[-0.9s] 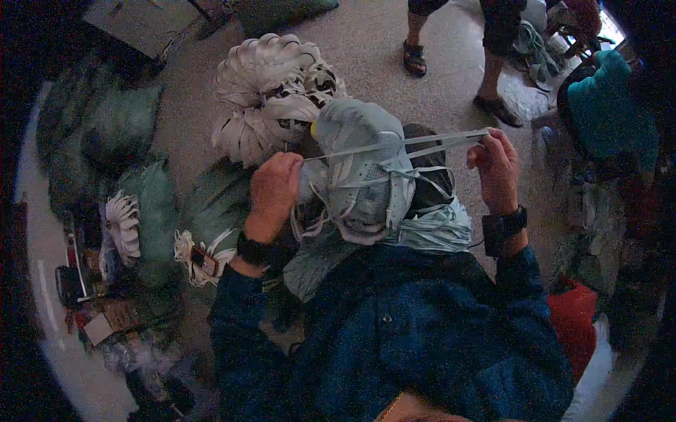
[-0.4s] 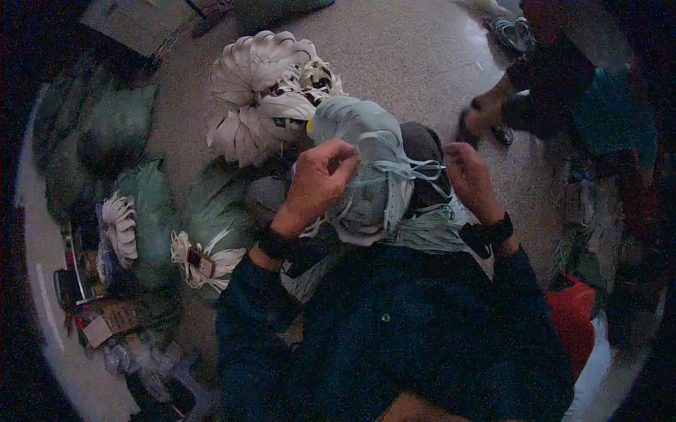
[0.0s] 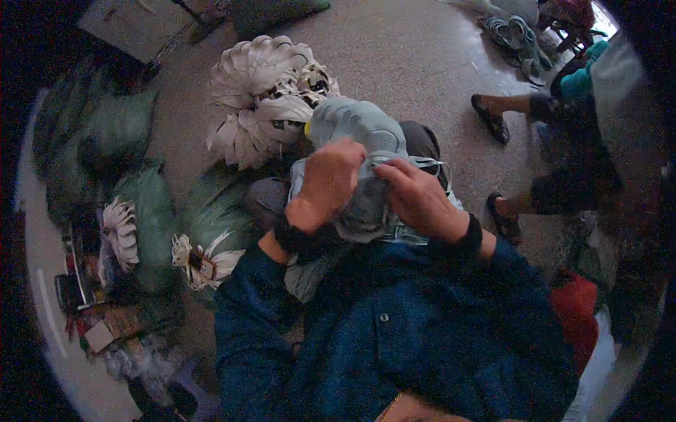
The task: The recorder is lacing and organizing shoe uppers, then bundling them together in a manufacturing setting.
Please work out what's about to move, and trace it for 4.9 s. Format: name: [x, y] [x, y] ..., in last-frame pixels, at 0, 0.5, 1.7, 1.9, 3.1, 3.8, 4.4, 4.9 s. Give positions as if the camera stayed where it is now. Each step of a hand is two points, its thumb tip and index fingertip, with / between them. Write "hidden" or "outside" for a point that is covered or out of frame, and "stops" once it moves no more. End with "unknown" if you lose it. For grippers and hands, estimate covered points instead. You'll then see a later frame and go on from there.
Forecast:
pale blue shoelace: [380, 158] [380, 160] [371, 157] [372, 159] [376, 151] [386, 174] [380, 171] [371, 173]
pale blue-grey shoe upper: [365, 174] [366, 177] [365, 175] [368, 176] [365, 188] [373, 189] [373, 208] [373, 208]
left hand: [358, 161]/[360, 154] [359, 178]/[356, 157] [346, 168]/[346, 156] [349, 167]/[349, 158] [352, 159]/[353, 155] [356, 194]/[361, 184] [354, 225]/[355, 220] [348, 229]/[349, 220]
right hand: [394, 188]/[381, 170] [383, 199]/[373, 186] [377, 192]/[358, 177] [380, 197]/[362, 183] [370, 172]/[372, 169] [439, 196]/[435, 212] [357, 206]/[353, 198] [375, 199]/[368, 191]

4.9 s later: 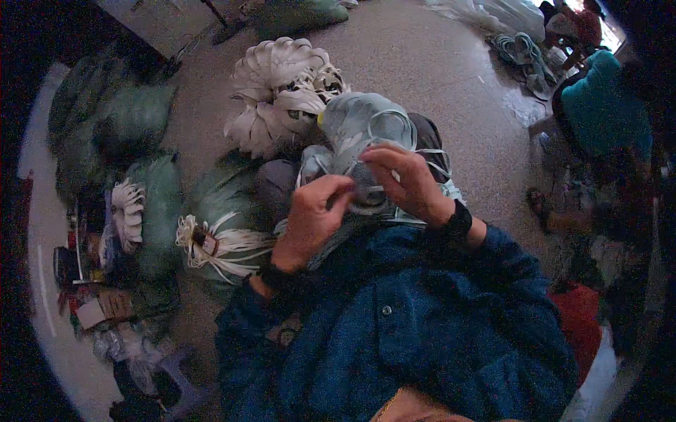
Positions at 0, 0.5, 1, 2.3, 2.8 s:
pale blue shoelace: [372, 140] [375, 145] [379, 139] [400, 153] [376, 151]
left hand: [349, 191]/[350, 182] [349, 179]/[350, 168] [383, 173]/[356, 135] [404, 201]/[411, 195] [386, 192]/[389, 184]
right hand: [374, 164]/[368, 156] [367, 184]/[360, 175] [401, 130]/[398, 130] [417, 138]/[411, 128] [380, 140]/[369, 129]

